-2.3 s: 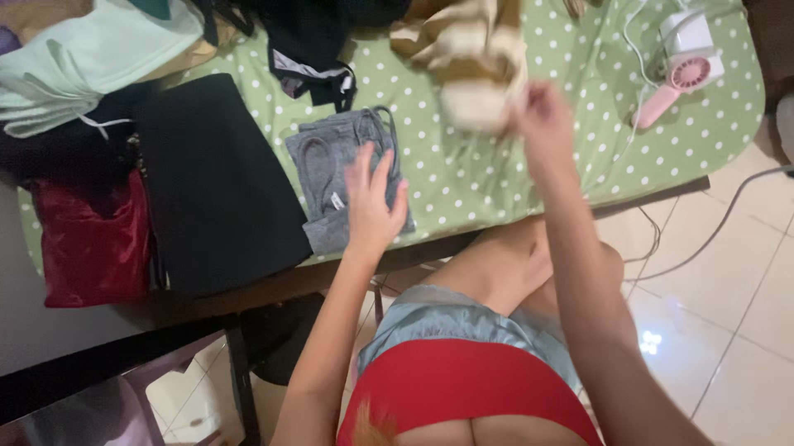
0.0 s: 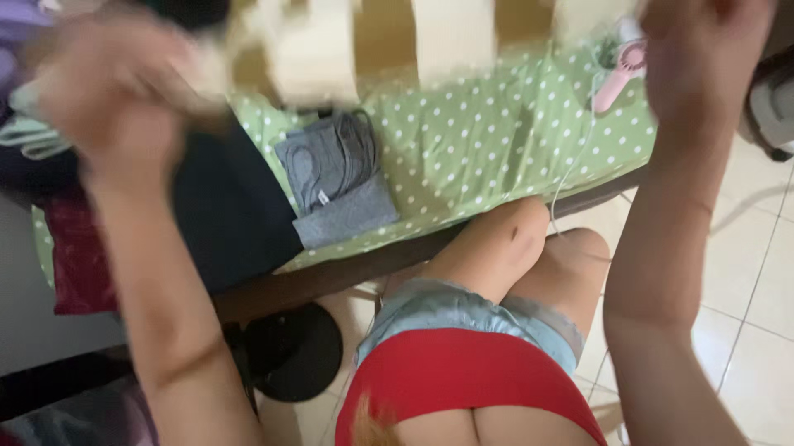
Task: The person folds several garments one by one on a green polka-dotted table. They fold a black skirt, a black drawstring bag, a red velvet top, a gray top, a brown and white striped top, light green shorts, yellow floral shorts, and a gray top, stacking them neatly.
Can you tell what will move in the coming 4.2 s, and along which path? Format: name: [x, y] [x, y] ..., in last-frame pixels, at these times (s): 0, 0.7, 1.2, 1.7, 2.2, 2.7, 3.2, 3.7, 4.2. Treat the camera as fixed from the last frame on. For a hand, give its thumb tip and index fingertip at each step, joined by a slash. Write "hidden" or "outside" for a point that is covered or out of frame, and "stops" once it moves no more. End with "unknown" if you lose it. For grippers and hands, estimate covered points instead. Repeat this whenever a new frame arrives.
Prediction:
brown and white striped top: [397, 43] [401, 120] [406, 120] [409, 117] [409, 122] [415, 116] [407, 140] [411, 146] [414, 145]
left hand: [178, 65]/[192, 78] [318, 170]/[317, 161] [303, 140]/[294, 140] [406, 166]/[388, 133] [353, 115]/[345, 107] [323, 69]/[322, 60] [340, 153]/[341, 135] [366, 128]/[342, 102] [404, 170]/[353, 123]
right hand: [643, 31]/[632, 45] [535, 135]/[537, 135] [515, 118]/[529, 108] [421, 161]/[424, 130] [493, 87]/[500, 60] [500, 56]/[499, 49] [508, 120]/[497, 103] [457, 119]/[459, 101] [503, 120]/[513, 120]

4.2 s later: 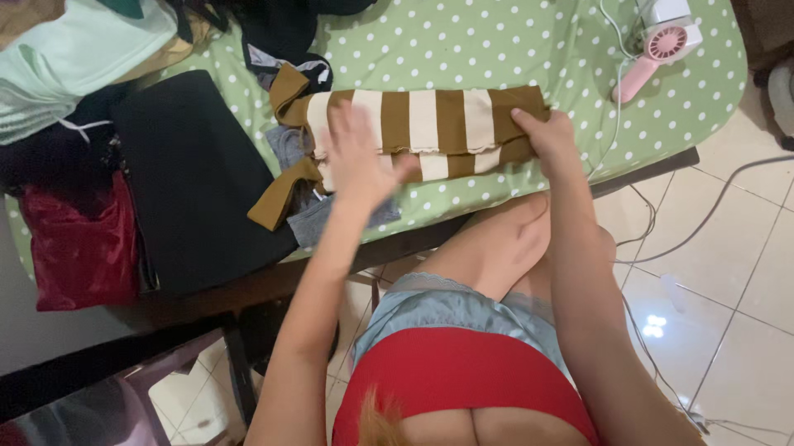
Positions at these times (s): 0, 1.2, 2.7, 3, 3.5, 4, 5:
brown and white striped top: [422, 134] [444, 116] [311, 154] [306, 163] [328, 168] [322, 157] [305, 160]
light green drawstring shorts: [77, 62] [77, 62] [77, 62] [77, 62] [77, 62] [77, 62] [54, 68]
left hand: [411, 162]/[358, 108] [417, 101]/[399, 73] [268, 110]/[276, 106] [284, 133]/[275, 114] [339, 150]/[311, 115] [322, 150]/[296, 119] [96, 11]/[119, 15]
right hand: [518, 111]/[528, 110] [478, 105]/[489, 70] [335, 234]/[313, 218] [344, 234]/[310, 223] [328, 260]/[314, 219] [330, 249]/[314, 212] [329, 218]/[319, 179]

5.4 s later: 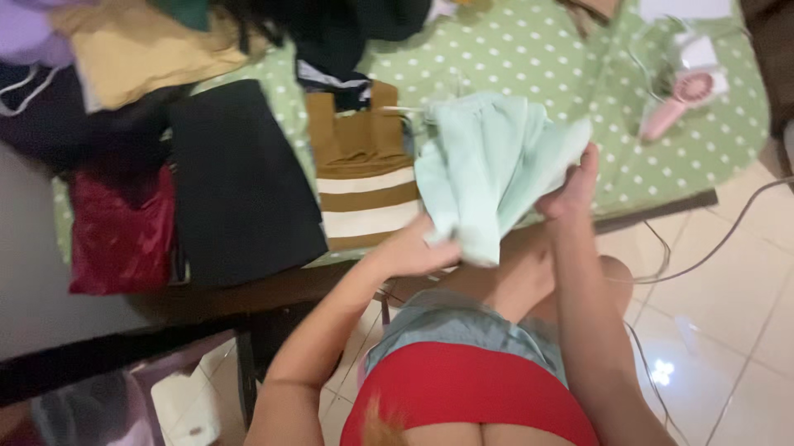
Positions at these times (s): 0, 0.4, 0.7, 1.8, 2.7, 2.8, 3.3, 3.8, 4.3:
light green drawstring shorts: [486, 167] [502, 183] [520, 192] [639, 177] [654, 170] [679, 151] [537, 198] [522, 162] [513, 161]
left hand: [456, 254]/[463, 218] [430, 172]/[427, 162] [460, 157]/[462, 140] [526, 60]/[521, 33] [592, 61]/[572, 9] [601, 54]/outside [465, 256]/[484, 251] [460, 149]/[443, 131] [469, 151]/[426, 122]
right hand: [581, 144]/[549, 133] [526, 168]/[532, 151] [468, 134]/[483, 121] [763, 102]/[762, 107] [655, 81]/[681, 35] [675, 64]/[704, 23] [556, 271]/[554, 252] [547, 152]/[560, 141] [541, 159]/[576, 144]

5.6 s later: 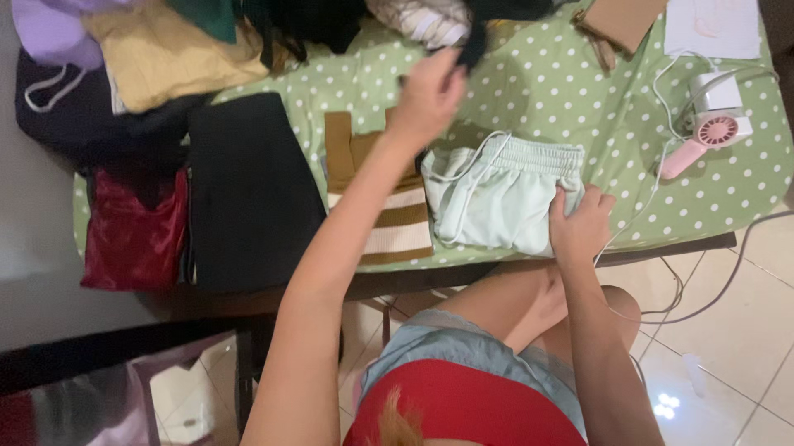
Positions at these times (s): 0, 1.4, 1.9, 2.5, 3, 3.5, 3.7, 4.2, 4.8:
brown and white striped top: [378, 198] [365, 196] [364, 197] [345, 79] [338, 86] [331, 89] stops
heather gray tank top: hidden [417, 147] [419, 145] [396, 95] [379, 57] stops
light green drawstring shorts: [502, 192] [504, 190] [506, 188] [507, 190] [507, 191] [509, 189] [521, 187] [396, 203] [396, 206]
left hand: [454, 69]/[451, 64] [363, 165]/[338, 150] [367, 189]/[337, 160] [336, 79]/[296, 56] [343, 107]/[290, 76] [449, 187]/[429, 175] [480, 183]/[447, 161] [352, 198]/[327, 177] [382, 202]/[343, 179]
right hand: [558, 191]/[585, 190] [558, 190]/[585, 184] [560, 189]/[588, 183] [563, 193]/[589, 186] [562, 193]/[589, 185] [567, 189]/[589, 188] [568, 187]/[589, 187] [444, 180]/[460, 169] [405, 201]/[406, 167]

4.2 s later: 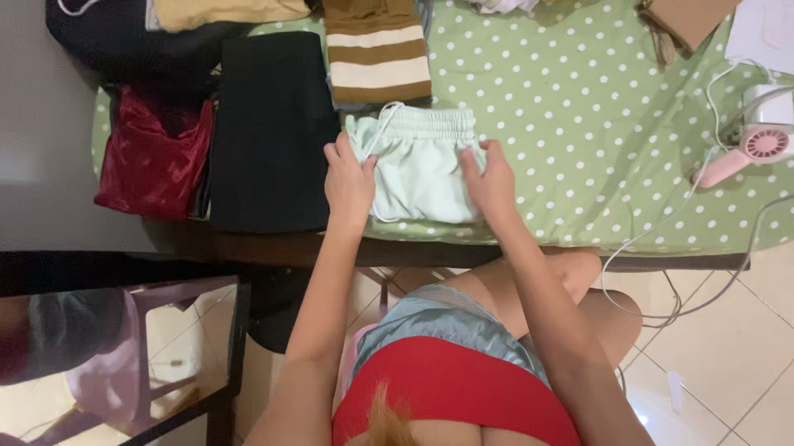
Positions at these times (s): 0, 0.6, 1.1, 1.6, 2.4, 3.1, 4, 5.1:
light green drawstring shorts: [419, 167] [422, 169] [436, 177] stops
yellow floral shorts: outside outside outside outside [695, 204] [781, 304] [702, 106] [728, 130]
left hand: [373, 157]/[350, 130] [403, 166]/[366, 135] [414, 165]/[377, 133] [414, 170]/[383, 133] [578, 232]/[580, 200] [774, 247]/outside outside [721, 32]/outside
right hand: [468, 153]/[485, 145] [427, 168]/[434, 132] [466, 104]/[472, 82] outside outside outside outside outside

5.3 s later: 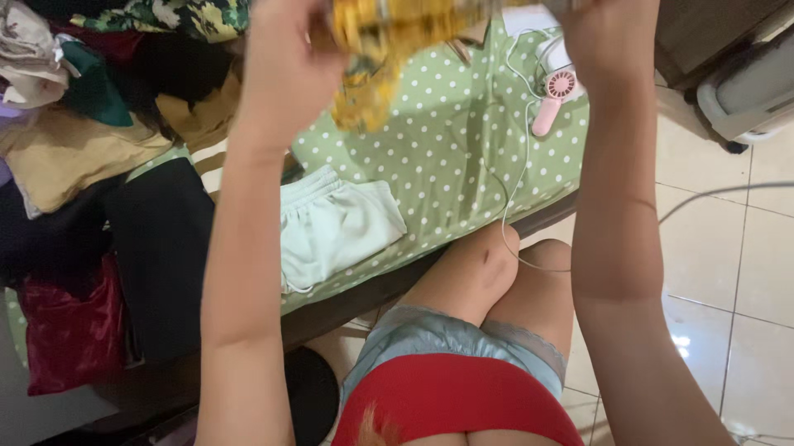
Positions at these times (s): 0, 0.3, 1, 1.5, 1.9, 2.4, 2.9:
yellow floral shorts: [391, 43] [439, 165] [418, 156] [424, 155] [366, 181] [297, 227] [317, 236]
left hand: [342, 54]/[360, 19] [391, 244]/[420, 225] [376, 145]/[362, 138] [401, 141]/[362, 135] [320, 172]/[321, 185] [258, 228]/[246, 236] [307, 231]/[277, 212]
right hand: [556, 7]/[550, 13] [507, 215]/[502, 198] [469, 138]/[479, 129] [467, 138]/[491, 137] [434, 141]/[435, 151] [348, 187]/[356, 167] [312, 230]/[297, 202]

